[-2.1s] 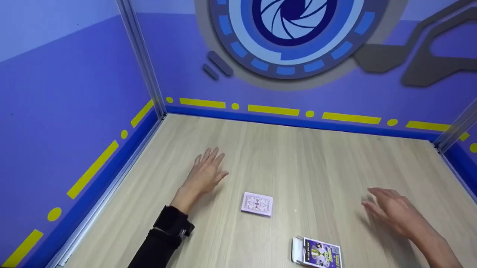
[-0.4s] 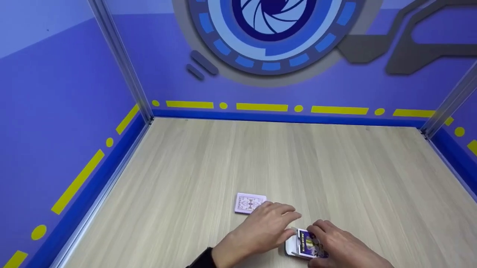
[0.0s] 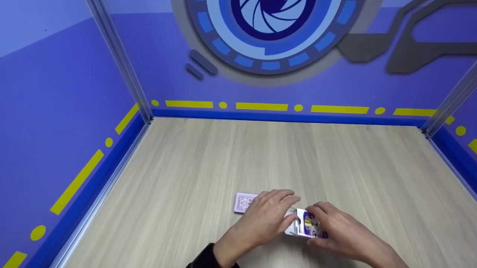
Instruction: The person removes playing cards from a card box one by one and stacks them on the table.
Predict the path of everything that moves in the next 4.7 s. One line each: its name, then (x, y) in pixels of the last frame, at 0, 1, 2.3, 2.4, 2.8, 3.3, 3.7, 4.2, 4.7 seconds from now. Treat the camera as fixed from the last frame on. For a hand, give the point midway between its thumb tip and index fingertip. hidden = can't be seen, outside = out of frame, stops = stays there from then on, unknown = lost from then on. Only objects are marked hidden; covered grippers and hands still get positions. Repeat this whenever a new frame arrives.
purple card box: (309, 225) (312, 185) (316, 181) (315, 182) (314, 182) (316, 180) (320, 177) stops
pink-backed playing card: hidden hidden hidden hidden (346, 143) (338, 148) (343, 144) (357, 150) (337, 149)
left hand: (300, 208) (303, 174) (301, 176) (300, 177) (298, 177) (291, 169) (283, 166) (292, 178) (277, 174)
right hand: (309, 228) (310, 189) (313, 185) (312, 185) (312, 185) (313, 183) (317, 180) stops

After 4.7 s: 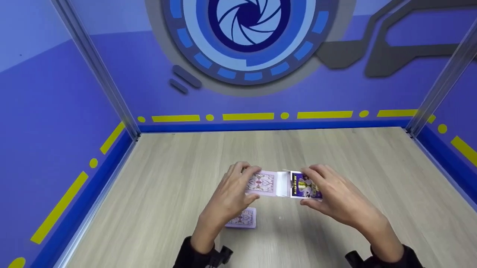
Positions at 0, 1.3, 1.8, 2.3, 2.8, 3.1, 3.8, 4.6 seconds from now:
purple card box: (306, 185) (309, 183) (310, 183) (309, 183) (302, 188) (295, 190) (293, 192) (299, 187)
pink-backed playing card: (260, 183) (249, 219) (257, 219) (234, 217) stops
left hand: (263, 186) (239, 219) (251, 222) (254, 210) (280, 188) (276, 187) (279, 189) (269, 180)
right hand: (303, 189) (307, 187) (306, 188) (305, 188) (300, 191) (294, 193) (292, 196) (296, 190)

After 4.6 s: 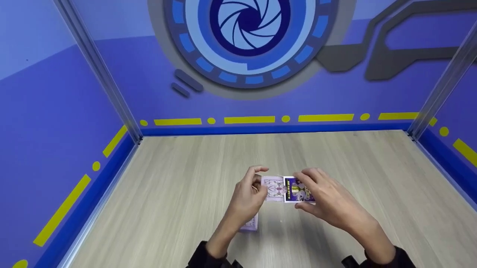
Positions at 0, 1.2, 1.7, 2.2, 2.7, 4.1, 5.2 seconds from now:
purple card box: (300, 190) (303, 187) (309, 182) (310, 183) (310, 183) (309, 183) (297, 190)
pink-backed playing card: (273, 188) (254, 186) (243, 198) (250, 213) (250, 219) (255, 221) (247, 225)
left hand: (270, 183) (257, 188) (241, 201) (246, 216) (245, 219) (250, 224) (277, 188)
right hand: (297, 193) (301, 191) (307, 186) (307, 187) (307, 187) (306, 187) (294, 194)

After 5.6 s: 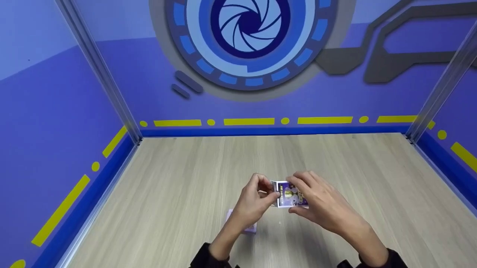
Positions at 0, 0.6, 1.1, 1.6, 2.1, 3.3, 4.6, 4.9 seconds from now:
purple card box: (292, 194) (292, 195) (298, 189) (295, 192) (297, 190) (304, 185) stops
pink-backed playing card: hidden (274, 194) (273, 188) (267, 192) (265, 191) (254, 220) (258, 225) (258, 225)
left hand: (277, 192) (273, 191) (267, 183) (273, 196) (267, 192) (246, 220) (250, 226) (248, 226)
right hand: (291, 198) (290, 198) (294, 193) (293, 195) (294, 194) (302, 189) (302, 188) unknown

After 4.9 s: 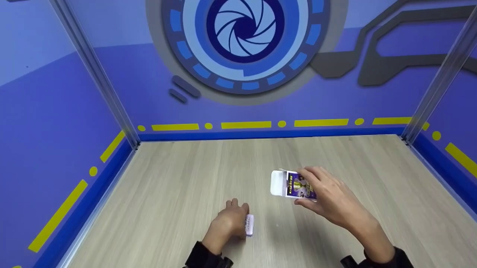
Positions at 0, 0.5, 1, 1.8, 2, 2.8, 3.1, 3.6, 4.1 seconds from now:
purple card box: (300, 185) (300, 185) (298, 185) (290, 193) (290, 193) (290, 194) (294, 190) (299, 188) (299, 189)
pink-backed playing card: (249, 225) (237, 225) stops
left hand: (246, 229) (249, 223) (263, 186) (274, 191) (274, 193) (273, 193) (270, 187) (273, 189) (272, 192)

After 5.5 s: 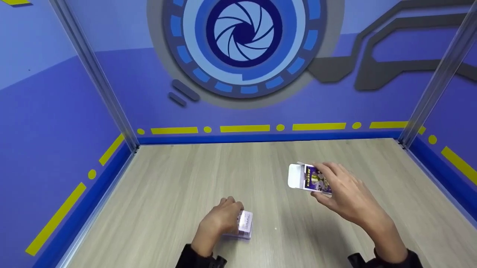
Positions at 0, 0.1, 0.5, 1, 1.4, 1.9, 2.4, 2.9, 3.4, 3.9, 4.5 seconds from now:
purple card box: (317, 179) (317, 179) (317, 179) (318, 180) (317, 180) (317, 179) (317, 179) (318, 178) (297, 185) (287, 191) (286, 192)
left hand: (241, 223) (241, 225) (241, 229) (239, 229) (241, 230) (241, 231) (246, 223) (264, 188) (273, 192) stops
right hand: (315, 183) (315, 184) (315, 183) (315, 184) (314, 184) (315, 183) (314, 183) (315, 182) (295, 188) (287, 193) (287, 195)

